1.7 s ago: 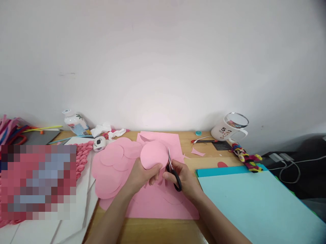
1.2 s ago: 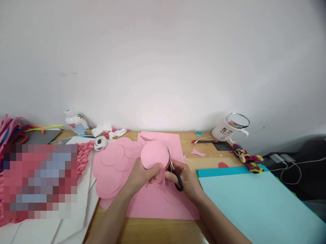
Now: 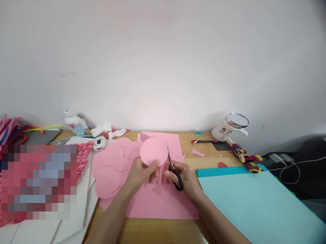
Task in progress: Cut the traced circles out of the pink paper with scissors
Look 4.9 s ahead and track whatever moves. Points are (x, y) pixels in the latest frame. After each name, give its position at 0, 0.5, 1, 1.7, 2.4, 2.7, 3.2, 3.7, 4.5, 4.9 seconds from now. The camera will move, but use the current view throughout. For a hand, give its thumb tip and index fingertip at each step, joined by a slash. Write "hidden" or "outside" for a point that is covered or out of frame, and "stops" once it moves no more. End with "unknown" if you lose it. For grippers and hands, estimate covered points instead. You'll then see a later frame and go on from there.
pink paper offcut: (166, 142) (172, 155) (172, 155) (162, 172) (158, 174) (157, 175) (157, 175) (137, 150) (134, 151) (133, 151)
left hand: (159, 162)/(156, 178) (160, 163)/(153, 176) (160, 164)/(152, 177) (160, 163)/(151, 174) (159, 162)/(148, 172) (158, 161)/(149, 171) (159, 160)/(154, 176) (160, 164)/(155, 171) (160, 162)/(152, 168) (158, 161)/(151, 168)
right hand: (164, 171)/(171, 179) (163, 174)/(168, 173) (163, 172)/(169, 174) (165, 172)/(166, 172) (165, 172)/(164, 170) (165, 171)/(165, 171) (163, 173)/(164, 173) (163, 172)/(169, 172) (165, 170)/(167, 172) (166, 170)/(170, 175)

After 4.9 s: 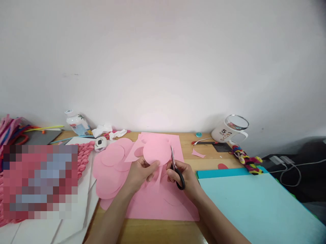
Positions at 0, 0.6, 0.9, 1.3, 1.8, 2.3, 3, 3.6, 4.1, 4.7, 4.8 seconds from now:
black-handled scissors: (175, 169) (175, 168) (175, 168) (176, 168) (176, 167) (183, 163) (177, 167) (173, 172) stops
left hand: (159, 161)/(152, 168) (158, 160)/(152, 166) (159, 160)/(153, 166) (159, 160)/(154, 165) (158, 160)/(153, 165) (158, 159)/(154, 167) (162, 162)/(159, 174) (160, 161)/(157, 175) (160, 161)/(155, 175) stops
right hand: (167, 170)/(170, 175) (167, 171)/(172, 177) (166, 171)/(168, 173) (167, 170)/(168, 171) (168, 170)/(173, 176) (174, 161)/(175, 165) (166, 169)/(171, 171) (163, 173)/(168, 176) stops

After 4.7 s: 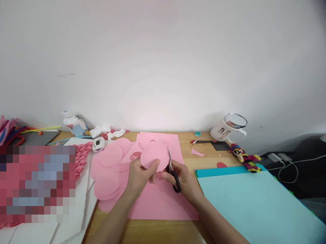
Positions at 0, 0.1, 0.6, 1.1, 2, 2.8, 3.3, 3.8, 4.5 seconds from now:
black-handled scissors: (172, 171) (172, 171) (172, 171) (185, 162) (178, 167) (172, 170) stops
pink paper circle: (154, 157) (154, 157) (154, 156) (159, 160) (162, 158) (156, 155) stops
left hand: (159, 162)/(153, 177) (159, 162)/(154, 178) (157, 162)/(153, 176) (162, 166)/(157, 179) (166, 166)/(162, 176) (161, 162)/(158, 177) stops
right hand: (161, 173)/(169, 176) (161, 173)/(168, 176) (162, 173)/(165, 177) (174, 159)/(176, 158) (165, 169)/(172, 171) (162, 171)/(166, 175) stops

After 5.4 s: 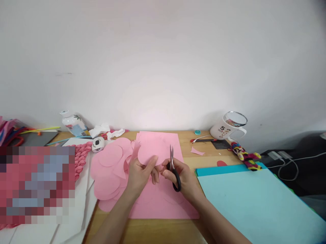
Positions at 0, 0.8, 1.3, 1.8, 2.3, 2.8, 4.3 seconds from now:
black-handled scissors: (173, 169) (172, 169) (172, 170) (179, 165) (176, 166) (173, 169) (185, 158)
pink paper circle: (154, 152) (155, 155) (155, 155) (156, 155) (155, 154) (156, 155) (130, 153)
left hand: (158, 158)/(160, 172) (163, 164)/(161, 180) (163, 165)/(159, 182) (164, 165)/(163, 177) (160, 159)/(160, 177) (161, 161)/(159, 180) (159, 160)/(147, 142)
right hand: (161, 171)/(164, 168) (162, 175)/(164, 174) (162, 174)/(167, 175) (169, 163)/(171, 165) (165, 168)/(168, 169) (162, 172)/(168, 173) (175, 155)/(177, 152)

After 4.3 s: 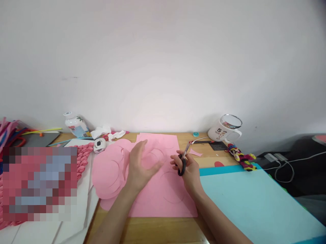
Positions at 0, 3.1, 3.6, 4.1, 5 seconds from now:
pink paper offcut: (152, 157) (173, 179) (167, 174) (170, 169) (167, 179)
left hand: (159, 160)/(147, 142) (166, 164)/(167, 165) (160, 167)/(165, 151) (176, 170)/(172, 148) (144, 180)/(154, 152)
right hand: (174, 155)/(176, 153) (159, 158)/(155, 158) (165, 161)/(161, 156) (161, 154)/(153, 155) (168, 151)/(168, 152)

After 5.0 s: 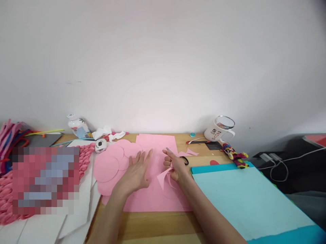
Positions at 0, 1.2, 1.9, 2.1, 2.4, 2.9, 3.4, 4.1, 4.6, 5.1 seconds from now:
black-handled scissors: (181, 159) (181, 159) (181, 159) (181, 159) (181, 159) (175, 159) (184, 153) (189, 159) (188, 159) (186, 158)
pink paper offcut: (165, 176) (163, 178) (168, 179) (188, 206) hidden hidden hidden hidden hidden hidden
left hand: (144, 178)/(153, 151) (139, 172)/(148, 151) (139, 165)/(145, 153) (137, 166)/(144, 155) (142, 163)/(148, 151) (147, 166)/(155, 159) (148, 166)/(155, 161) stops
right hand: (166, 150)/(166, 151) (161, 153)/(165, 155) (155, 164)/(154, 168) outside/(166, 219) outside (178, 163)/(177, 160) (180, 152)/(177, 154) (185, 153)/(181, 158) (184, 155)/(180, 159) (180, 155)/(180, 162)

